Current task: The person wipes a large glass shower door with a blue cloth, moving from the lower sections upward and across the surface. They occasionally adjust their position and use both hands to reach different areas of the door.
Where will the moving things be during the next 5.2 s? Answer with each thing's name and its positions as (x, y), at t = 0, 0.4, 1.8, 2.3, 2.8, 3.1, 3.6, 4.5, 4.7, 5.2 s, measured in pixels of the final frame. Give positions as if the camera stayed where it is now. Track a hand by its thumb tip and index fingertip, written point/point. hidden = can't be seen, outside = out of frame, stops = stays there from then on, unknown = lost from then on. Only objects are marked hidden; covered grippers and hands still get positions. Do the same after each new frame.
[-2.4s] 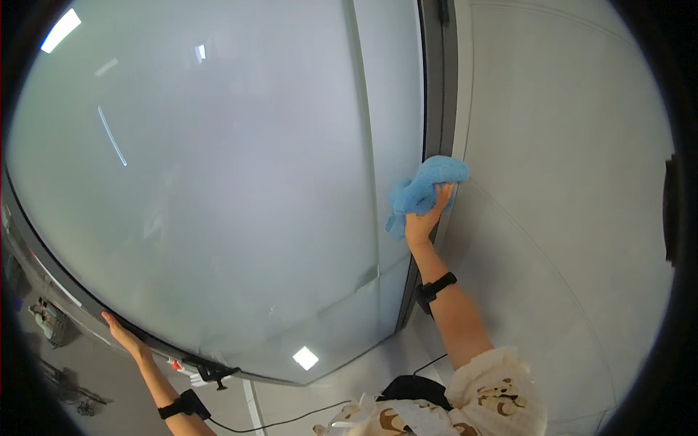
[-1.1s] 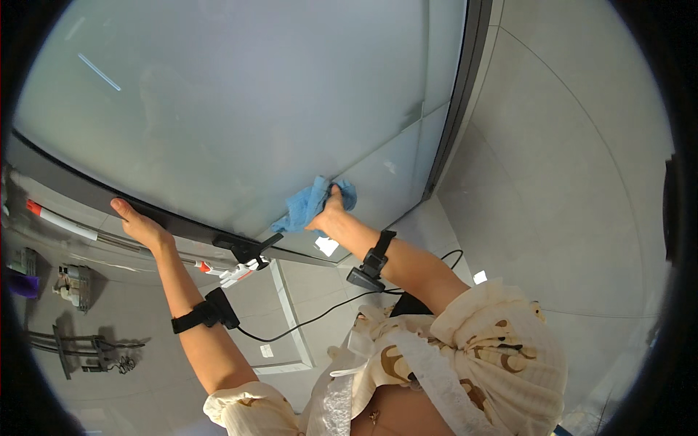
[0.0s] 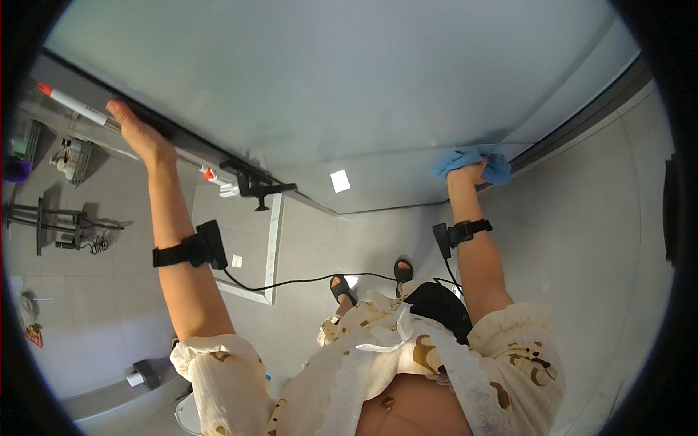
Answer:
blue cleaning cloth: (472, 165) (356, 177) (498, 171) (522, 119) outside (72, 45) hidden hidden hidden hidden
left hand: (108, 110)/(130, 82) (133, 75)/(170, 70) (106, 109)/(120, 92) (138, 84)/(167, 87) (159, 80)/(198, 68) (163, 76)/(190, 58) (144, 93)/(180, 75) (151, 90)/(192, 88) (153, 87)/(189, 81) (169, 89)/(197, 91)
right hand: (487, 157)/(481, 153) (367, 165)/(360, 168) (488, 156)/(495, 150) (524, 115)/(534, 128) (262, 33)/outside (94, 43)/(60, 78) unknown

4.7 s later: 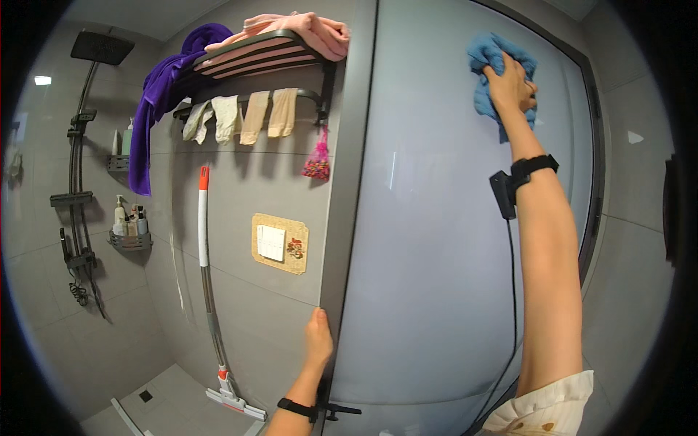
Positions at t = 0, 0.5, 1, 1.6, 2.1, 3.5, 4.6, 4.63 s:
blue cleaning cloth: (501, 78) (393, 51) (549, 66) (511, 37) (411, 25) (391, 330) (550, 311) (549, 314)
left hand: (319, 310)/(324, 319) (313, 315)/(318, 326) (300, 318)/(312, 322) (317, 317)/(326, 321) (334, 317)/(337, 319) (286, 301)/(311, 301) (273, 290)/(273, 285) (273, 290)/(272, 284)
right hand: (485, 67)/(502, 52) (392, 50)/(385, 26) (540, 61)/(545, 46) (496, 25)/(509, 17) (370, 15)/outside (380, 344)/(373, 337) (548, 307)/(565, 292) (545, 310)/(563, 297)

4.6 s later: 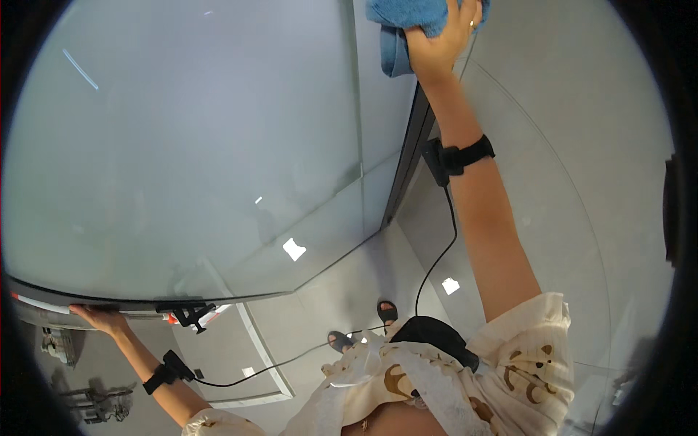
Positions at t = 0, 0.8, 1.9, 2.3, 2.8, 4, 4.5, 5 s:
blue cleaning cloth: (417, 22) (413, 167) (395, 200) (403, 211) (401, 207) (358, 229) (327, 245) (463, 158)
left hand: (70, 306)/(72, 284) (118, 312)/(124, 287) (246, 284)/(230, 275) (264, 286)/(252, 276) (406, 370)/(420, 359) (248, 303)/(242, 275) (253, 277)/(246, 259) (246, 288)/(238, 269)
right hand: (403, 16)/outside (402, 169)/(433, 162) (379, 206)/(400, 197) (386, 216)/(406, 205) (388, 211)/(407, 199) (338, 238)/(353, 226) (323, 262)/(317, 256) (445, 162)/(465, 150)

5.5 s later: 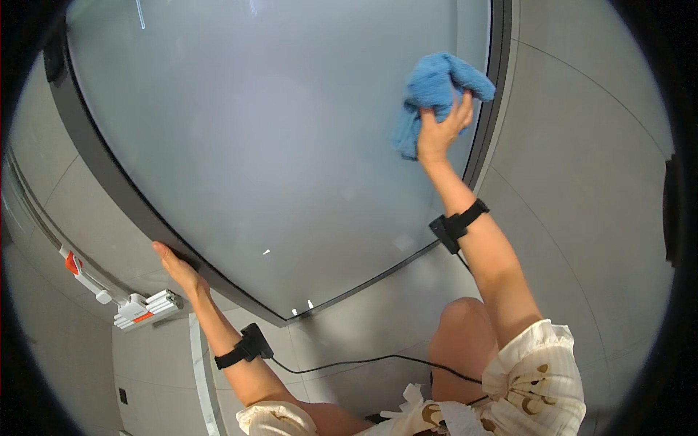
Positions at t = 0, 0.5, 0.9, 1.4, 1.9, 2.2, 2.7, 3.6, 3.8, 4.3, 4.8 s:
blue cleaning cloth: (438, 96) (252, 178) (289, 178) (455, 110) (447, 135) (368, 121) (249, 227) (464, 164) (447, 165) (335, 193) (292, 241)
left hand: (153, 244)/(159, 236) (155, 241)/(174, 221) (148, 251)/(168, 231) (135, 254)/(146, 237) (145, 245)/(150, 230) (152, 240)/(160, 224) (152, 237)/(165, 221) (134, 248)/(140, 237) (143, 243)/(154, 232) (162, 229)/(171, 217) (153, 235)/(164, 220)
right hand: (419, 104)/(447, 83) (233, 219)/(225, 188) (291, 205)/(282, 204) (440, 119)/(460, 99) (436, 131)/(458, 131) (349, 137)/(366, 107) (249, 254)/(241, 255) (454, 156)/(473, 158) (441, 155)/(459, 168) (313, 210)/(347, 188) (291, 261)/(286, 260)

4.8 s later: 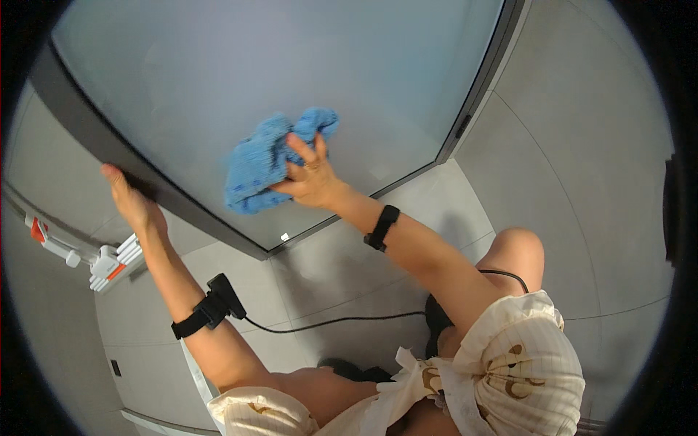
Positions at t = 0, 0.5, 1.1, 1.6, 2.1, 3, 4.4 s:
blue cleaning cloth: (273, 159) (423, 107) (430, 130) (294, 186) (295, 191) (445, 154) (279, 133)
left hand: (102, 169)/(120, 150) (78, 190)/(89, 176) (83, 185)/(93, 169) (109, 154)/(123, 134) (101, 165)/(113, 148) (77, 186)/(85, 169) (128, 151)/(140, 136)
right hand: (272, 184)/(265, 183) (411, 131)/(409, 115) (418, 124)/(446, 127) (273, 190)/(317, 188) (272, 192)/(308, 175) (450, 145)/(452, 150) (286, 102)/(267, 115)

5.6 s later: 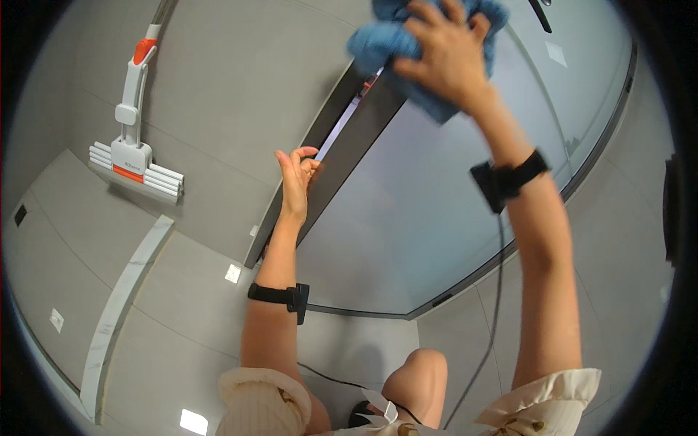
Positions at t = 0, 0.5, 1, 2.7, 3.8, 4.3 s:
blue cleaning cloth: (425, 49) (395, 90) (310, 186) (334, 169) (269, 290) (291, 248)
left hand: (274, 151)/(316, 154) (271, 145)/(315, 150) (241, 186)/(280, 186) (338, 120)/(320, 117) (263, 284)/(251, 272) (291, 241)/(275, 232)
right hand: (401, 63)/(408, 30) (363, 101)/(374, 69) (289, 224)/(291, 200) unknown

